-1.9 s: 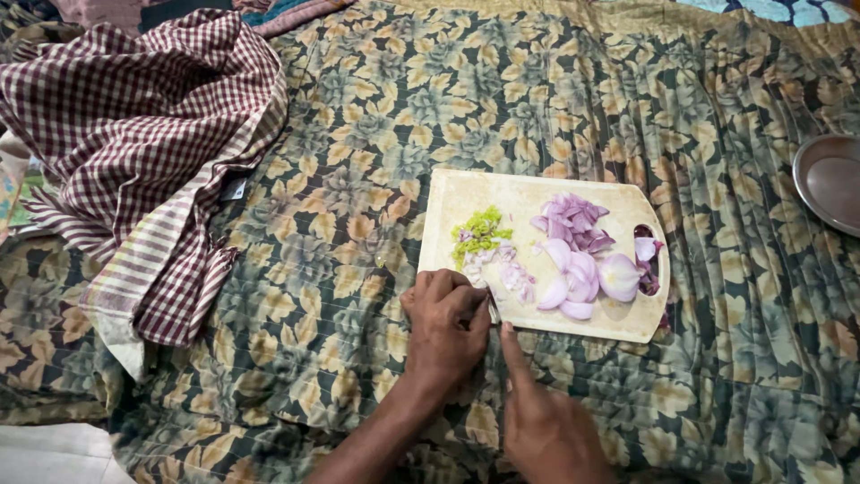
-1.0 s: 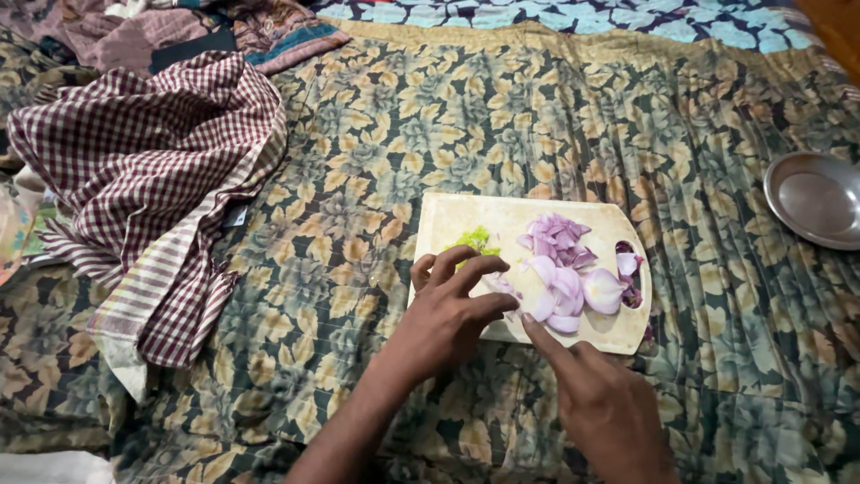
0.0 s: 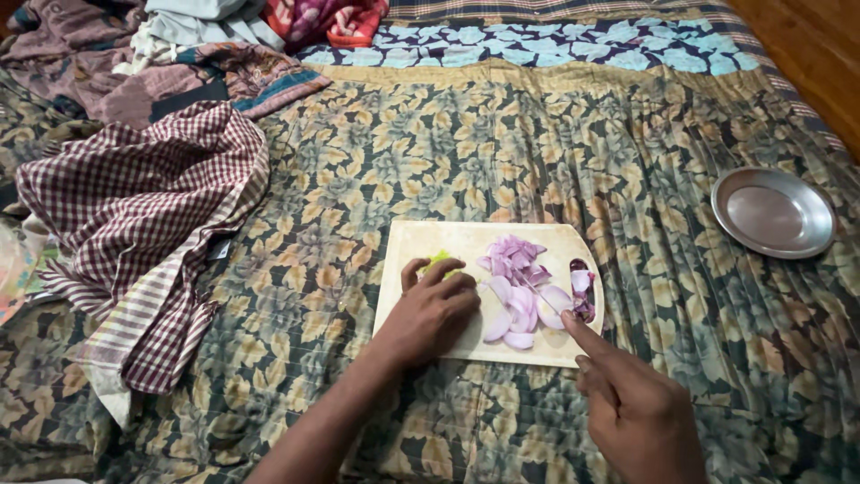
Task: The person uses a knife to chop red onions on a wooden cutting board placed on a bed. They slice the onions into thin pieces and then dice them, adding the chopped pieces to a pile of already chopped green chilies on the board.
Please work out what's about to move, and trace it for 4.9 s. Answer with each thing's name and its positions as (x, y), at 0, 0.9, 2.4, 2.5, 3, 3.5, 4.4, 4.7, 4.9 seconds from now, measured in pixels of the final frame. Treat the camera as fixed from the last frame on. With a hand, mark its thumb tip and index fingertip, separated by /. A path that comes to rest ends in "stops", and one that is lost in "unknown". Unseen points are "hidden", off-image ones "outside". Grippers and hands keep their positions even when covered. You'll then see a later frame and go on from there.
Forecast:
small knife with blue handle: (555, 308) (579, 306) (523, 319) (524, 322) (490, 353) (486, 359) (487, 358) (484, 357) (478, 357)
pale purple onion slice: (497, 327) (497, 327) (490, 341) (483, 341) (460, 324) (452, 332) stops
left hand: (462, 318)/(475, 304) (457, 288)/(458, 282) (472, 354)/(493, 329) (473, 351)/(485, 335) (458, 346)/(453, 317) (456, 344)/(449, 328) stops
right hand: (592, 375)/(573, 315) (610, 370)/(590, 311) (553, 378)/(539, 323) (557, 378)/(539, 323) (512, 436)/(501, 361) (501, 440)/(493, 377) (512, 441)/(496, 369) (507, 444)/(492, 369) (499, 441)/(487, 369)

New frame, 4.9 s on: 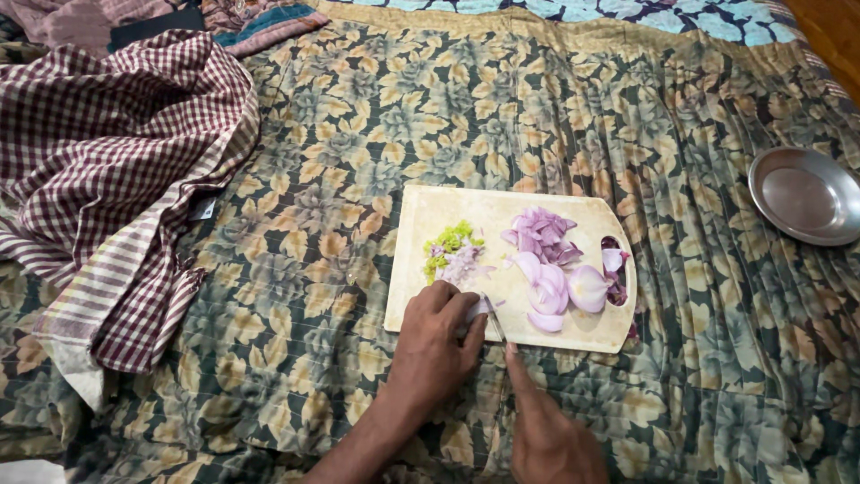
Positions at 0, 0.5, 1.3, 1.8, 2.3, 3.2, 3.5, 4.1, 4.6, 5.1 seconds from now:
right hand: (522, 416)/(512, 345) (527, 414)/(506, 335) (513, 411)/(511, 347) (527, 412)/(511, 341) (520, 413)/(510, 344) (523, 417)/(511, 345) (511, 412)/(504, 348) (525, 408)/(516, 343) (508, 413)/(500, 345) (519, 398)/(507, 333)

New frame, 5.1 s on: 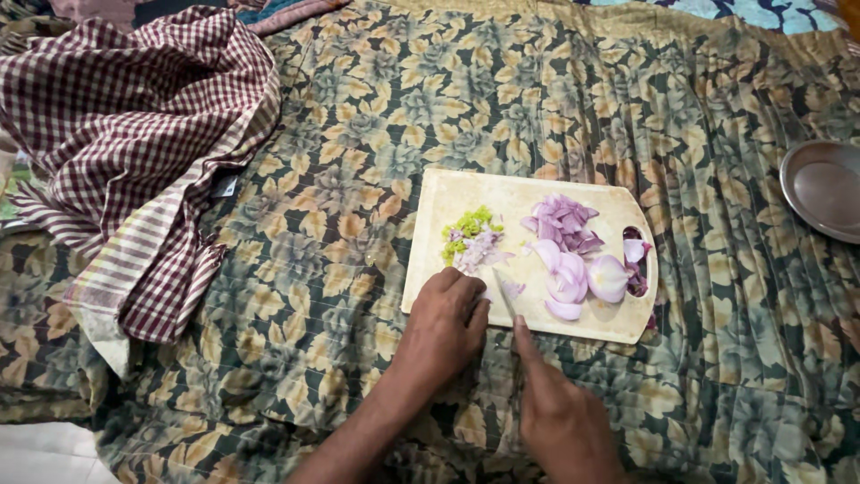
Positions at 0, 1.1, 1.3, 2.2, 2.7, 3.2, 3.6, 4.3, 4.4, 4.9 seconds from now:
small knife with blue handle: (511, 308) (513, 318) (503, 320) (524, 309) (556, 295) (586, 283) (596, 286) (577, 290) (567, 299) (556, 324)
pale purple onion slice: (488, 290) (488, 294) (488, 294) (509, 291) (521, 289) hidden hidden hidden hidden hidden
pale purple onion slice: (563, 309) (563, 309) (563, 309) (563, 309) (563, 309) (563, 309) (563, 309) (516, 292) (517, 288) (518, 300)
left hand: (486, 302)/(480, 291) (483, 303)/(478, 291) (485, 300)/(478, 295) (482, 313)/(524, 292) (492, 262)/(506, 251) (503, 272)/(515, 269) (515, 276)/(533, 266) (482, 298)/(519, 277) (488, 294)/(510, 268) (521, 313)/(518, 289)
right hand: (530, 383)/(520, 319) (539, 402)/(523, 331) (530, 400)/(514, 329) (580, 387)/(535, 316) (618, 381)/(568, 303) (630, 364)/(605, 298) (632, 362)/(611, 293) (609, 370)/(596, 305) (599, 372)/(587, 307) (583, 394)/(569, 327)

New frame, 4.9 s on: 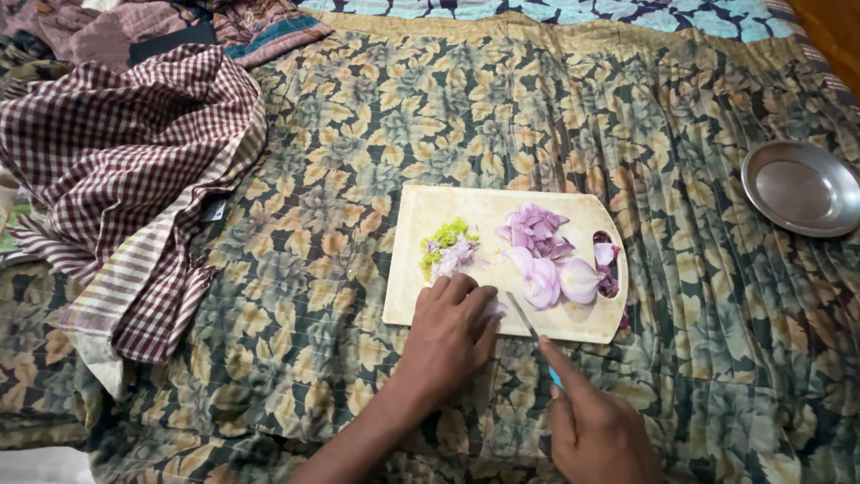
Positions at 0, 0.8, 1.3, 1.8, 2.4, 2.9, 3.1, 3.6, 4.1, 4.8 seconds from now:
small knife with blue handle: (532, 331) (512, 331) (507, 326) (511, 328) (494, 322) (502, 326) stops
pale purple onion slice: (493, 308) (485, 299) (486, 297) (487, 298) (480, 299) stops
left hand: (496, 320)/(493, 297) (484, 307)/(482, 299) (484, 308)/(482, 301) (484, 312)/(482, 294) (484, 309)/(479, 295) (479, 314)/(473, 288) (476, 317)/(471, 290) (472, 312)/(472, 296) (470, 310)/(471, 295) (476, 312)/(475, 305)
right hand: (561, 398)/(544, 332) (530, 402)/(524, 339) (523, 398)/(518, 330) (526, 399)/(520, 334) (509, 393)/(506, 334) (523, 394)/(514, 337) (520, 393)/(515, 334) (512, 403)/(504, 339) stops

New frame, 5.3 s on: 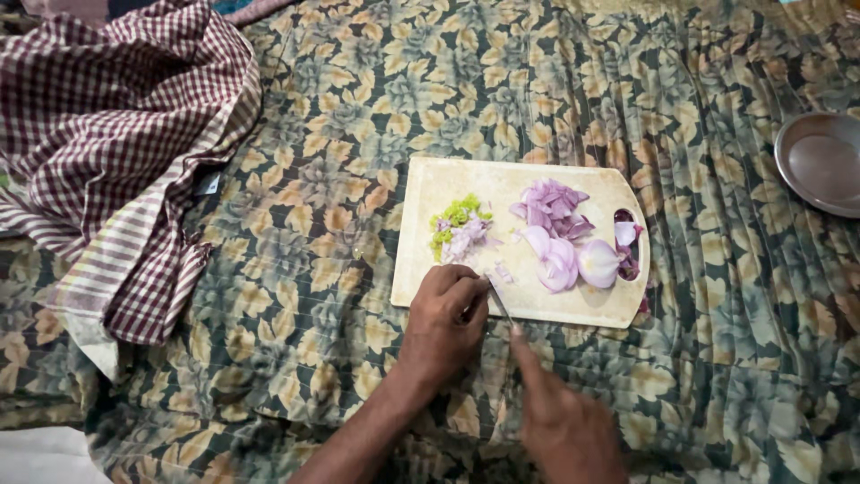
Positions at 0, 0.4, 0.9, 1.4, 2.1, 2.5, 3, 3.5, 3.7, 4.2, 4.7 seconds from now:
small knife with blue handle: (505, 313) (509, 311) (502, 311) (513, 305) (491, 304) (510, 311) (525, 289) (576, 275) stops
left hand: (486, 294)/(485, 285) (484, 293)/(481, 286) (485, 293)/(485, 286) (477, 291)/(477, 276) (479, 287)/(466, 252) (472, 280)/(468, 255) (486, 272)/(498, 257) (522, 298)/(526, 282) (483, 271)/(501, 249) (489, 309)/(514, 301) (488, 337)/(495, 328)
right hand: (532, 390)/(518, 325) (527, 382)/(521, 318) (522, 382)/(513, 318) (534, 369)/(527, 316) (507, 372)/(505, 317) (542, 381)/(525, 318) (590, 363)/(543, 294) (613, 343)/(595, 286) (622, 349)/(602, 288) stops

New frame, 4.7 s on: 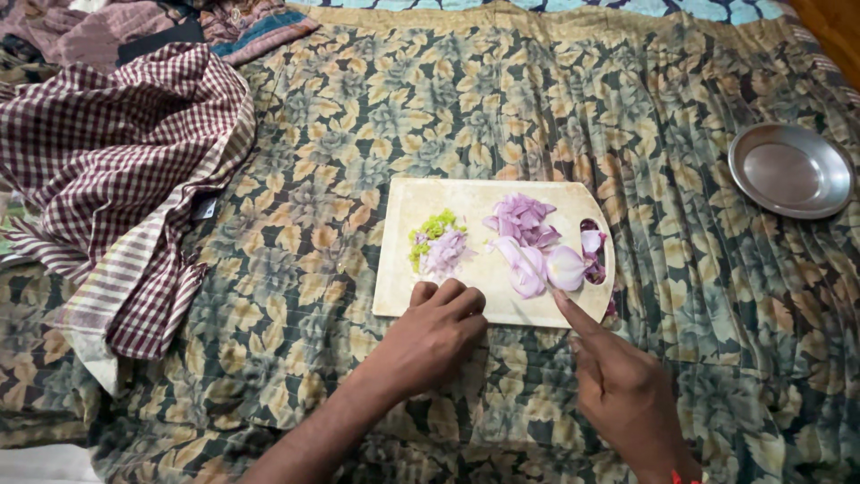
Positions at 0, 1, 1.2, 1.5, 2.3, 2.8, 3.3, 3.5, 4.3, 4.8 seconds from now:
small knife with blue handle: (546, 281) (569, 281) (568, 283) (565, 284) (511, 307) (501, 307) (496, 313) (498, 314) (494, 310) (487, 307)
pale purple onion slice: (507, 249) (512, 246) (507, 249) (490, 262) (470, 275) (472, 280) (470, 283) stops
left hand: (464, 346)/(471, 338) (501, 252)/(517, 241) (498, 252)/(510, 244) (481, 268)/(480, 259) (481, 293)/(467, 259) (475, 296)/(471, 275) (474, 296)/(469, 278) stops
right hand: (586, 353)/(564, 292) (591, 341)/(582, 285) (586, 344)/(580, 283) (590, 347)/(578, 288) (530, 372)/(522, 311) (520, 377)/(512, 318) (517, 384)/(509, 325) (518, 388)/(509, 321) (512, 383)/(505, 318) (506, 379)/(500, 316)

